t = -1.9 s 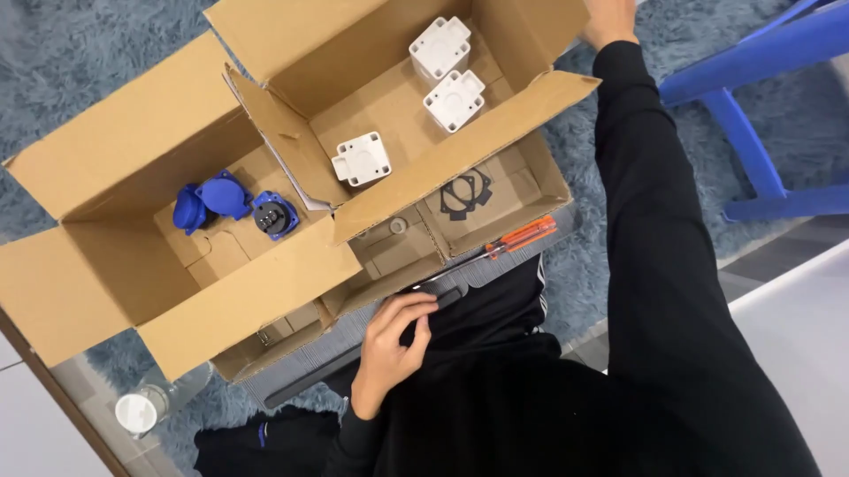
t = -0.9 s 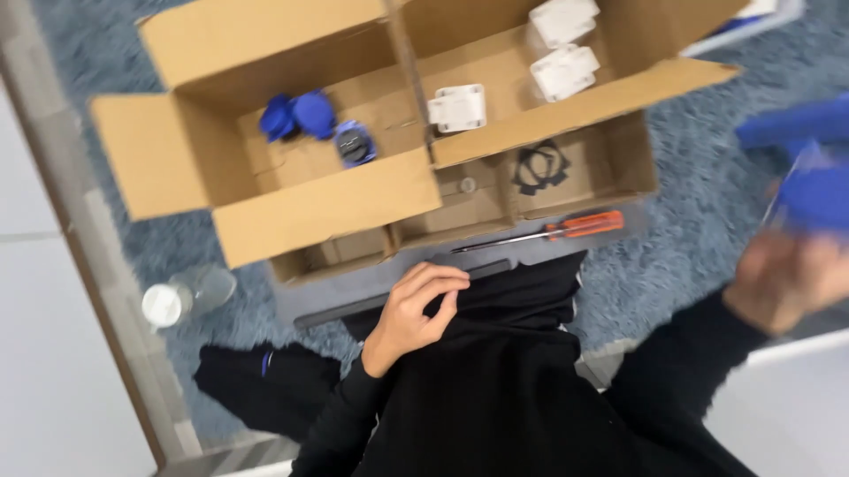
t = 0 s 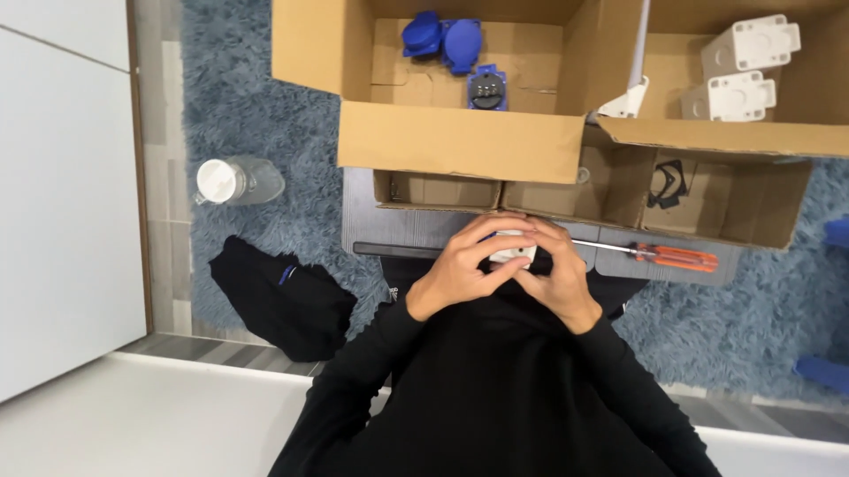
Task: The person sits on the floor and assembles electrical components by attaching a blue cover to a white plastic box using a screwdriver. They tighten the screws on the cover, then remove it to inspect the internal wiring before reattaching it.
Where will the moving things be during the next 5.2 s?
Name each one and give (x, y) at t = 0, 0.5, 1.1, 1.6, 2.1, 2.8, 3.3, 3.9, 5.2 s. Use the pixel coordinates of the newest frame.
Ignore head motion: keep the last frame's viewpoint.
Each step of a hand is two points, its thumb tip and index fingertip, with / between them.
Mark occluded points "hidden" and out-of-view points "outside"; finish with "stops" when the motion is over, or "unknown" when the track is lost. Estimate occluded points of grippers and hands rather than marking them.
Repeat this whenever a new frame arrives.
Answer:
white socket box with blue cover: (511, 248) (512, 246) (514, 249) (525, 256) stops
left hand: (531, 258)/(537, 242) (529, 254)/(532, 241) (528, 257)/(537, 244) (537, 261)/(540, 250) (540, 264)/(551, 256) (532, 254)/(549, 251) stops
right hand: (506, 258)/(527, 233) (508, 258)/(528, 230) (511, 261)/(532, 229) (514, 262)/(538, 225) (514, 262)/(537, 228) (516, 262)/(537, 227) (517, 262)/(538, 229) (517, 261)/(538, 228) (528, 258)/(543, 229)

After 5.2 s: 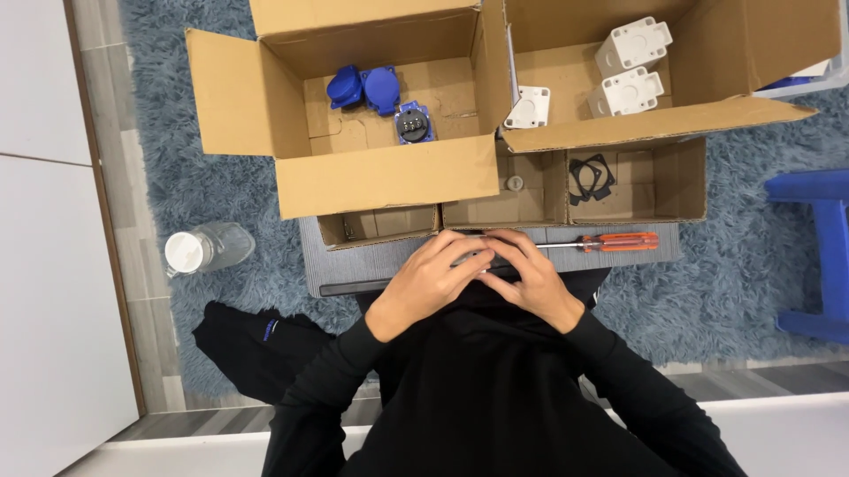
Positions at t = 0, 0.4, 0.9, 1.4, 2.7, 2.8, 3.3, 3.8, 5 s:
white socket box with blue cover: (472, 262) (473, 263) (472, 262) (466, 259) (482, 240) (483, 240) (463, 253) (467, 267) (374, 221)
orange-handled screwdriver: (584, 244) (584, 244) (584, 244) (584, 244) (584, 244) (584, 244) (591, 242) (623, 269) (591, 241)
left hand: (479, 264)/(491, 255) (485, 271)/(496, 259) (484, 270)/(494, 257) (488, 267)/(490, 251) (500, 232)/(505, 232) (498, 232)/(501, 236) (464, 272)/(456, 257) (463, 283)/(458, 252) (388, 253)/(362, 182)
right hand: (478, 268)/(484, 239) (478, 269)/(483, 240) (478, 270)/(485, 240) (480, 269)/(484, 241) (540, 276)/(538, 253) (563, 273)/(561, 254) (609, 258)/(604, 238) (667, 295)/(660, 266) (653, 253)/(647, 234)

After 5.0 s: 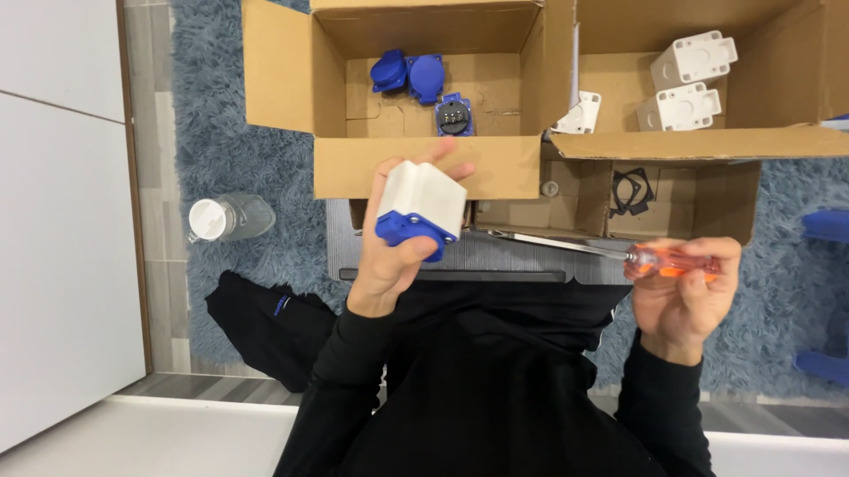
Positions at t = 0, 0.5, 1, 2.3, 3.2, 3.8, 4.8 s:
white socket box with blue cover: (421, 209) (444, 222) (437, 204) (448, 208) (446, 210) stops
orange-handled screwdriver: (629, 256) (636, 260) (621, 272) (605, 261) (606, 252) stops
left hand: (432, 244)/(412, 169) (444, 257)/(427, 170) (484, 237)/(428, 185) (478, 227)/(443, 192) stops
right hand: (696, 276)/(691, 255) (696, 276)/(692, 258) (688, 290)/(699, 274) (650, 285)/(643, 249) (636, 271)/(652, 252) (634, 269)/(645, 238) (631, 268)/(649, 245)

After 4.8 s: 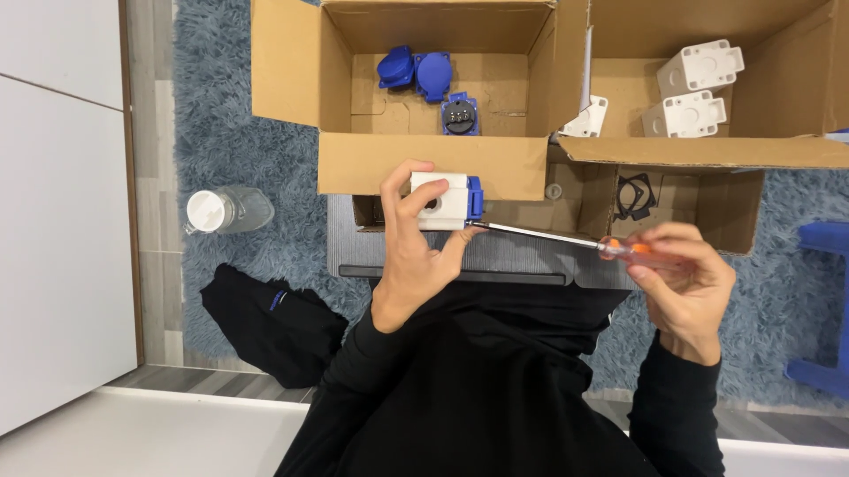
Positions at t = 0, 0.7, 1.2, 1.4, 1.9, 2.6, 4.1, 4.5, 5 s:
white socket box with blue cover: (444, 201) (435, 201) (435, 201) (437, 201) (437, 203) (358, 193) (419, 271) (402, 260) (391, 244)
orange-handled screwdriver: (605, 246) (599, 253) (597, 251) (602, 251) (602, 250) (578, 237) (578, 245) (594, 241) (611, 239)
small metal screw: (472, 223) (468, 222) (467, 223) (469, 224) (468, 227) (437, 211) (440, 217) (415, 207) (411, 203)
left hand: (479, 219)/(442, 185) (455, 226)/(432, 184) (457, 230)/(430, 183) (460, 229)/(431, 183) (455, 231)/(430, 186) (399, 209)/(351, 177) (422, 298)/(443, 226) (410, 286)/(424, 218) (418, 270)/(403, 200)
right hand: (632, 269)/(650, 247) (641, 267)/(632, 242) (633, 262)/(628, 240) (640, 256)/(640, 247) (639, 258)/(641, 244) (603, 257)/(616, 253) (603, 267)/(619, 264) (617, 262)/(635, 259) (633, 263)/(653, 260)

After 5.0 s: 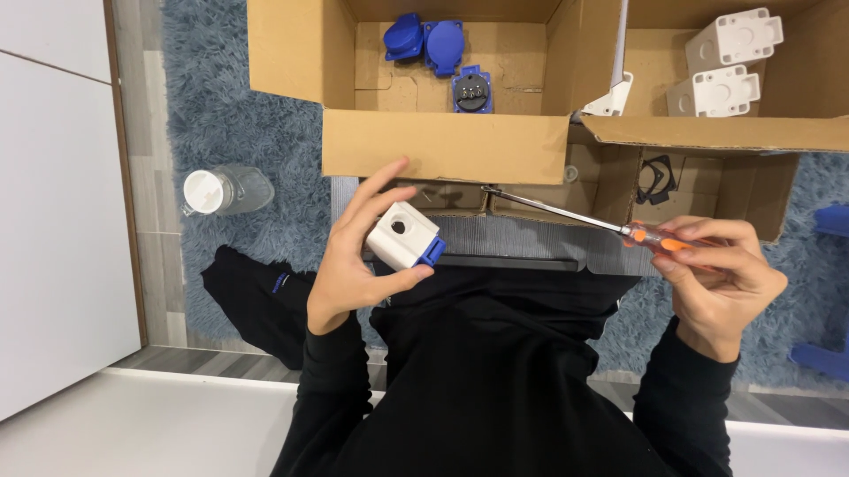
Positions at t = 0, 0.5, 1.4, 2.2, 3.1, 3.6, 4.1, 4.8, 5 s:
white socket box with blue cover: (405, 238) (430, 206) (477, 211) (475, 208) stops
orange-handled screwdriver: (631, 232) (663, 222) (655, 250) (640, 249) (637, 246) (636, 247) (637, 244) stops
left hand: (432, 266)/(417, 192) (465, 246)/(433, 177) (497, 236)/(497, 201) (493, 223)/(512, 198) (495, 222)/(512, 198) stops
right hand: (654, 257)/(676, 255) (717, 248)/(732, 230) (727, 256)/(727, 244) (699, 257)/(681, 234) (678, 259)/(685, 243) (686, 242)/(670, 237) (680, 257)/(670, 230) (684, 242)/(676, 235) (674, 256)/(690, 240)

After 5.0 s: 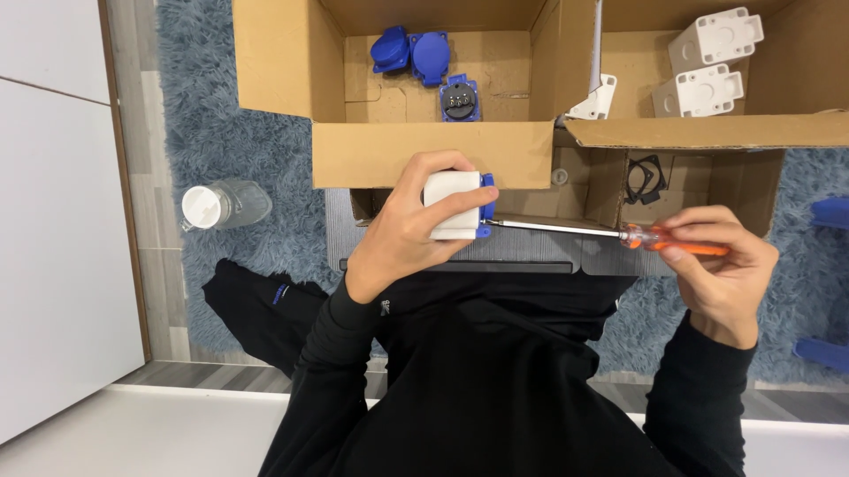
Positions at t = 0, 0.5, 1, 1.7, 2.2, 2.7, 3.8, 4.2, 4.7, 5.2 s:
white socket box with blue cover: (459, 205) (454, 205) (451, 205) (446, 207) (421, 214) (391, 217) (411, 269) (406, 260) (405, 242) (409, 159)
orange-handled screwdriver: (627, 236) (624, 236) (620, 236) (632, 234) (622, 231) (592, 230) (580, 231) (587, 227) (635, 228) (669, 212)
small metal screw: (487, 221) (483, 222) (482, 220) (489, 224) (471, 213) (441, 213) (436, 220) (425, 210) hidden hidden
left hand: (477, 217)/(494, 192) (474, 215)/(490, 192) (470, 214)/(486, 191) (466, 213)/(479, 188) (446, 216)/(449, 191) (403, 210)/(414, 191) (437, 296)/(439, 229) (433, 283)/(428, 218) (445, 274)/(413, 193) (415, 194)/(398, 113)
right hand: (663, 250)/(678, 233) (664, 247)/(668, 232) (660, 240)/(659, 230) (671, 250)/(686, 237) (668, 247)/(684, 235) (631, 243)/(648, 233) (621, 240)/(635, 231) (627, 238)/(643, 230) (674, 253)/(691, 228) (725, 230)/(723, 216)

